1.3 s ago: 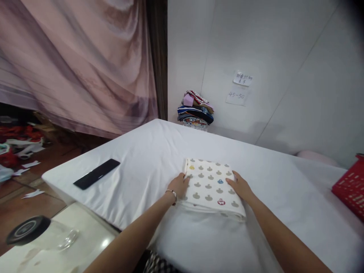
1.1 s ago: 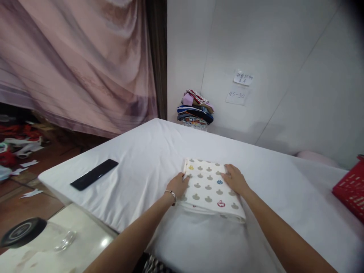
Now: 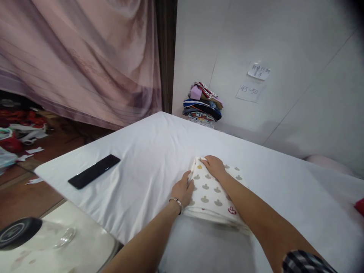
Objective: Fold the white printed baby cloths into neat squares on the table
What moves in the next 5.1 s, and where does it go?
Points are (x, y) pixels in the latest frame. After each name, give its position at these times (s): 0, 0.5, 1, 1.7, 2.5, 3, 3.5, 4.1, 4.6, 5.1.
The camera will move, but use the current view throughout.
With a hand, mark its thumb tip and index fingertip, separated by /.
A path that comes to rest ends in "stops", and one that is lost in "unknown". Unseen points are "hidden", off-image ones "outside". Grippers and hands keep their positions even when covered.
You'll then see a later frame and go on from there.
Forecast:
white mushroom-print baby cloth: (215, 190) (215, 189) (216, 189) (224, 193) (227, 195) (228, 195) (226, 193) (226, 195) (226, 193) (224, 192)
left hand: (191, 181)/(190, 173) (191, 180)/(192, 171) (190, 180)/(192, 171) (199, 210)/(200, 197) (201, 220)/(205, 207) (201, 203)/(205, 198) (197, 213)/(202, 206) (199, 217)/(208, 205) (209, 212)/(215, 203) (204, 208)/(211, 204)
right hand: (202, 160)/(204, 162) (214, 177)/(212, 166) (220, 192)/(218, 181) (246, 230)/(239, 215) (240, 230)/(235, 216) (241, 226)/(234, 213) (241, 224)/(231, 213) (240, 221)/(233, 210) (234, 217)/(228, 207) (235, 218)/(225, 210)

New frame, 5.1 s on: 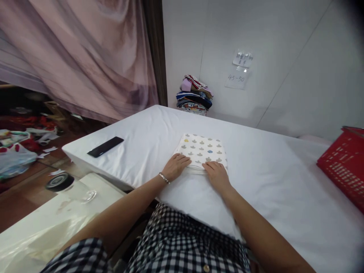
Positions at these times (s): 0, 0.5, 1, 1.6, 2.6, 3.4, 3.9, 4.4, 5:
left hand: (187, 164)/(192, 162) (188, 163)/(192, 160) (189, 155)/(192, 154) (186, 164)/(190, 161) (186, 166)/(191, 161) (185, 159)/(192, 157) (183, 162)/(191, 159) (190, 166)/(191, 165) (188, 169)/(187, 171)
right hand: (209, 169)/(202, 164) (210, 168)/(205, 163) (211, 164)/(206, 158) (209, 169)/(202, 164) (208, 171)/(202, 164) (202, 168)/(202, 157) stops

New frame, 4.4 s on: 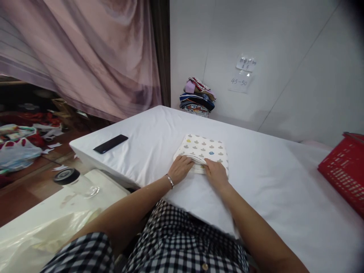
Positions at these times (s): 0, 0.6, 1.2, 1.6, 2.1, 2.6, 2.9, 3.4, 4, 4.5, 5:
left hand: (192, 166)/(193, 165) (190, 169)/(189, 171) (188, 161)/(190, 162) (188, 160)/(191, 161) (182, 170)/(184, 160) (184, 164)/(189, 160) (183, 168)/(190, 163) (188, 172)/(193, 160) (187, 166)/(192, 162) (192, 173)/(199, 161) (189, 167)/(201, 159)
right hand: (206, 165)/(204, 160) (206, 166)/(204, 160) (206, 169)/(202, 161) (207, 166)/(204, 159) (206, 167)/(203, 162) (206, 170)/(202, 164) (205, 174)/(201, 166) (204, 170)/(202, 164) stops

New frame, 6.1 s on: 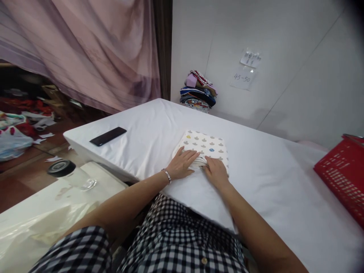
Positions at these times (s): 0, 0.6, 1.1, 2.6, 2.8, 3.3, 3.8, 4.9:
left hand: (192, 168)/(200, 153) (189, 154)/(198, 148) (185, 158)/(192, 155) (192, 160)/(195, 157) (191, 160)/(194, 160) (187, 161)/(189, 160) (183, 145)/(180, 142) (196, 146)/(194, 141)
right hand: (205, 166)/(205, 158) (207, 162)/(206, 154) (205, 166)/(201, 159) (217, 176)/(216, 163) (217, 176)/(216, 164) (196, 168)/(196, 155) (193, 172)/(191, 160) (205, 155)/(203, 146)

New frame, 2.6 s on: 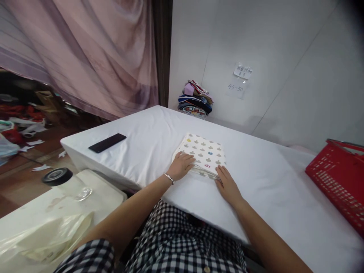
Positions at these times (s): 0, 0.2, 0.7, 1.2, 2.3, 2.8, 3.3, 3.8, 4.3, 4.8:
left hand: (193, 165)/(195, 162) (192, 165)/(194, 165) (188, 165)/(190, 165) (184, 150)/(181, 147) (195, 151)/(194, 147) (196, 151)/(194, 147) (196, 143)/(193, 137) stops
right hand: (218, 180)/(216, 168) (218, 180)/(216, 168) (197, 172)/(196, 160) (194, 177)/(192, 165) (205, 160)/(203, 151) (213, 153)/(216, 147) (213, 153)/(215, 147) (206, 145)/(208, 141) (207, 147)/(209, 143) (210, 170)/(212, 161)

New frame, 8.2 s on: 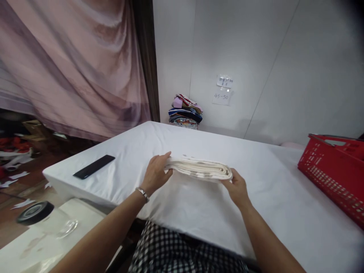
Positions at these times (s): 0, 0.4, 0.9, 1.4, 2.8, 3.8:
white mushroom-print baby cloth: (199, 167) (205, 186) (203, 178) stops
left hand: (170, 168)/(172, 152) (180, 149)/(176, 136) (184, 162)/(176, 156) (182, 160)/(175, 156) (179, 171)/(177, 175) (178, 172)/(177, 174)
right hand: (221, 176)/(221, 167) (234, 149)/(231, 151) (216, 165)/(221, 160) (214, 164)/(218, 158) (182, 174)/(184, 167) (183, 175)/(182, 169)

